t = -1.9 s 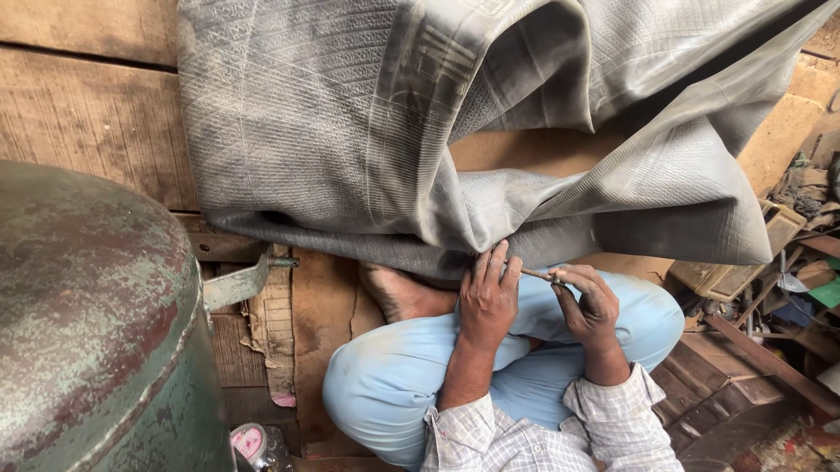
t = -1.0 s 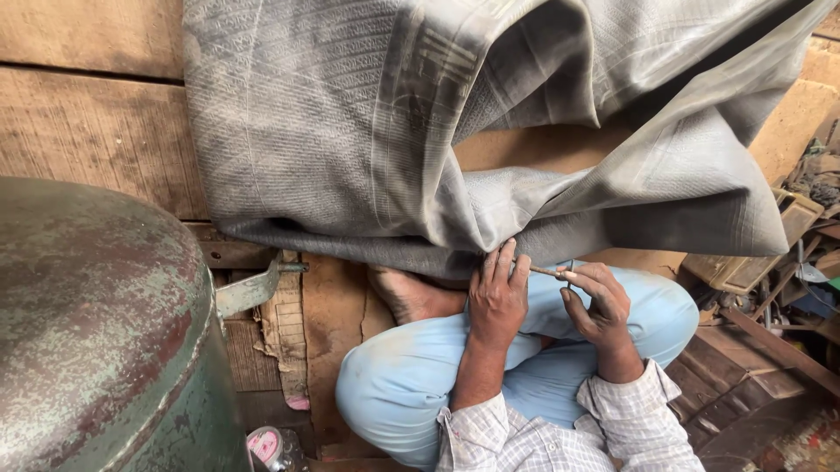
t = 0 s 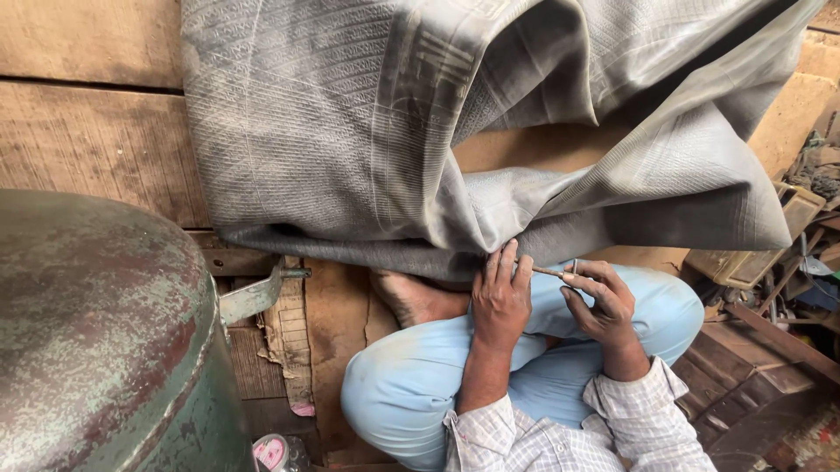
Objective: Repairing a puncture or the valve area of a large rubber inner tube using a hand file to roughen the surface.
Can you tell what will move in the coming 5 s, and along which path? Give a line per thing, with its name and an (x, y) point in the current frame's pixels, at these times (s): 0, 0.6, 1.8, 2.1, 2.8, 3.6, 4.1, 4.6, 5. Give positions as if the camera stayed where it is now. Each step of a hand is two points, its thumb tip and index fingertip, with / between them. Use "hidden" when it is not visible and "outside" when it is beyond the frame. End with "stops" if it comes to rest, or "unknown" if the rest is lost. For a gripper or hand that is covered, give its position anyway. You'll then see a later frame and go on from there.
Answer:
left hand: (526, 269)/(524, 255) (524, 269)/(521, 255) (520, 267)/(518, 255) (520, 267)/(518, 254) (522, 267)/(520, 255) (542, 275)/(521, 254) stops

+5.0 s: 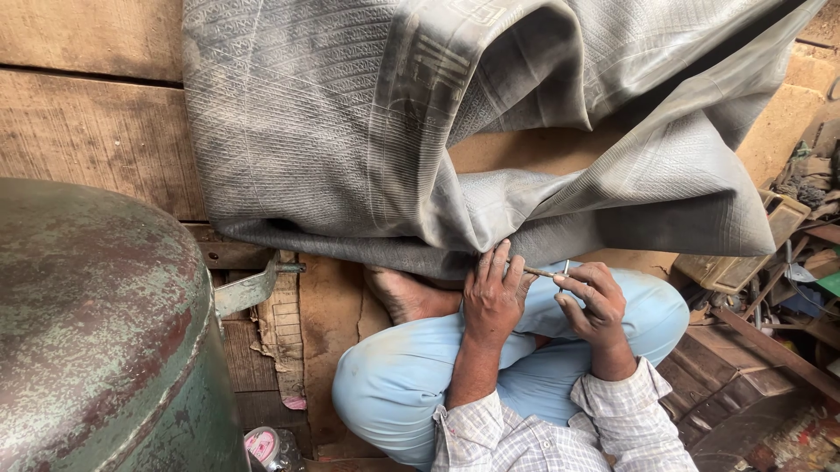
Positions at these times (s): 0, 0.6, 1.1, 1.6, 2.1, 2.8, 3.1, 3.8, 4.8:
small metal T-handle valve tool: (563, 277) (561, 279) (563, 279) (563, 277) (560, 276) (557, 277) (563, 278) (543, 338) (558, 274)
left hand: (538, 277)/(518, 256) (540, 278)/(518, 256) (538, 277)/(519, 256) (540, 277)/(520, 257) (541, 279)/(521, 257) (539, 278)/(520, 256) (538, 279)/(520, 257) (507, 268)/(507, 240) (497, 266)/(483, 253)
right hand: (553, 292)/(558, 275) (559, 282)/(556, 276) (556, 293)/(561, 273) (556, 284)/(578, 266) (564, 280)/(561, 273) (556, 285)/(552, 275) (551, 287)/(553, 279) (549, 329)/(547, 325) (566, 271)/(560, 269)

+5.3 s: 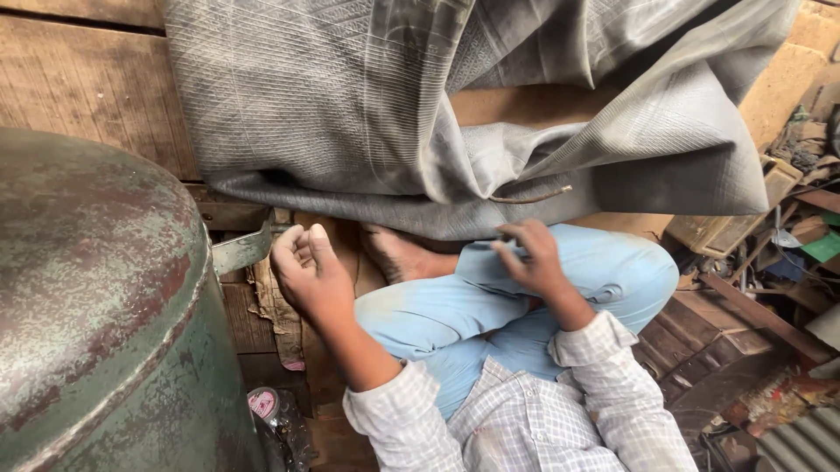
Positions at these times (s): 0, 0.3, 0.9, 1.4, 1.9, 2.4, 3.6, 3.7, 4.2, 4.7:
large grey rubber inner tube: (427, 94) (426, 95) (501, 104) (558, 111) (543, 115) (526, 87) (509, 115) (504, 108) (511, 98) (504, 107)
left hand: (317, 230)/(305, 230) (287, 223)/(282, 215) (295, 237)/(325, 208) (413, 209)/(420, 187) (359, 207)/(369, 219) (407, 234)/(392, 208) (440, 280)/(429, 263) (430, 288)/(411, 275) (419, 270)/(426, 249) (427, 309)/(414, 291)
right hand: (496, 244)/(501, 230) (439, 242)/(454, 216) unknown

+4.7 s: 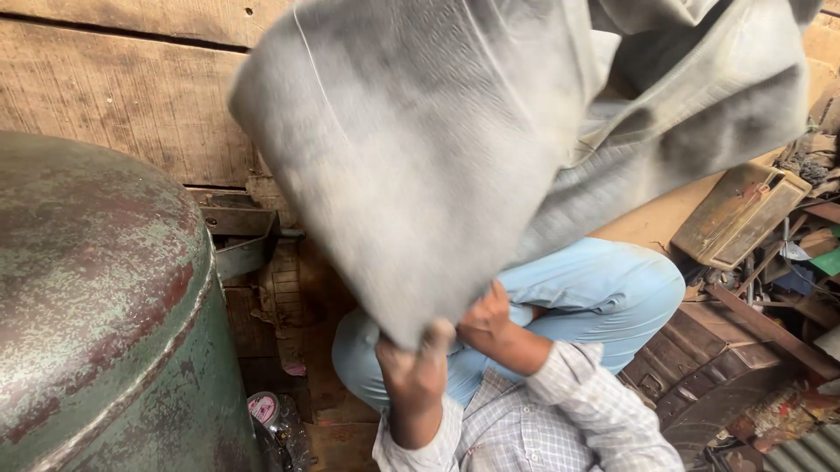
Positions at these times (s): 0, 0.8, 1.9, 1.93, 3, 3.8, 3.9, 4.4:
rusty hand file: hidden hidden hidden hidden (677, 379) (502, 242) (501, 243) (489, 268)
left hand: (431, 314)/(419, 297) (449, 270)/(435, 242) (460, 266)/(443, 239) (459, 264)/(441, 238) (463, 278)/(459, 256) (480, 282)/(473, 261) (481, 280)/(471, 259) (474, 275)/(470, 256)
right hand: (449, 301)/(448, 284) (550, 367)/(544, 354) (652, 285)/(650, 276) (653, 285)/(649, 276) (628, 387)/(580, 367) (518, 279)/(518, 246) (521, 282)/(520, 249) (515, 306)/(508, 281)

